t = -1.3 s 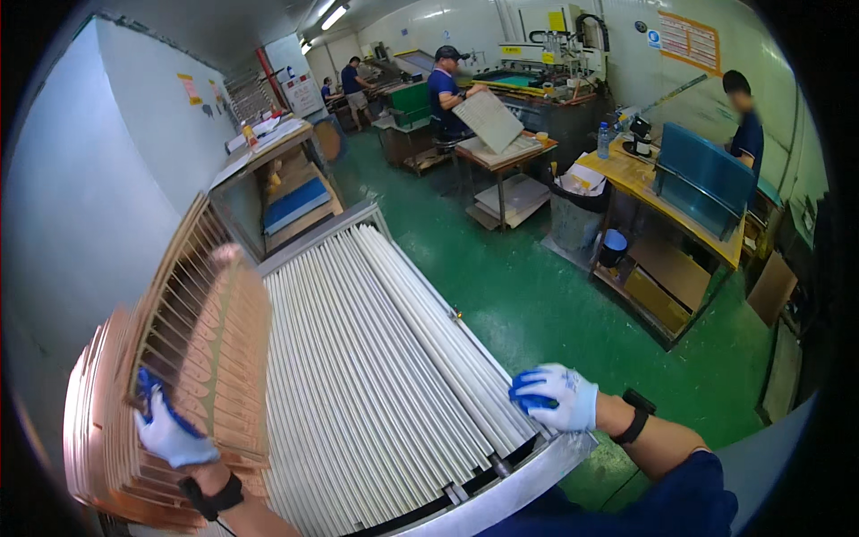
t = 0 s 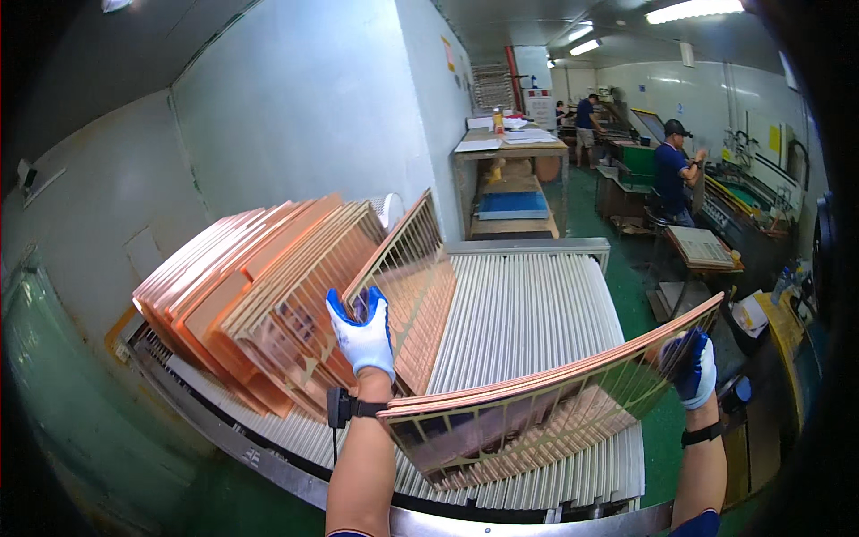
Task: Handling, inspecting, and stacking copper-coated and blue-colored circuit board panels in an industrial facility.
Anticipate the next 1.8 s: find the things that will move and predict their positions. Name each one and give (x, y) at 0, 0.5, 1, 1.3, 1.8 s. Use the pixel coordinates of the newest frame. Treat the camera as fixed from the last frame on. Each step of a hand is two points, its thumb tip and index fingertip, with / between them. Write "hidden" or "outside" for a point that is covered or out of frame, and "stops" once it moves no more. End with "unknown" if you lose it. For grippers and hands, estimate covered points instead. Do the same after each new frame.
stack of patterned copper circuit panels: (544, 416) (542, 417) (561, 418) stops
bunch of patterned copper circuit panels: (306, 306) (306, 306) (306, 306) (324, 312) (335, 291)
left hand: (376, 296)/(342, 289) (353, 311)/(351, 307) (301, 387)/(302, 359) (257, 347)/(238, 343) (291, 302)/(271, 302)
right hand: (701, 331)/(681, 360) (699, 332)/(677, 362) (702, 338)/(688, 342) stops

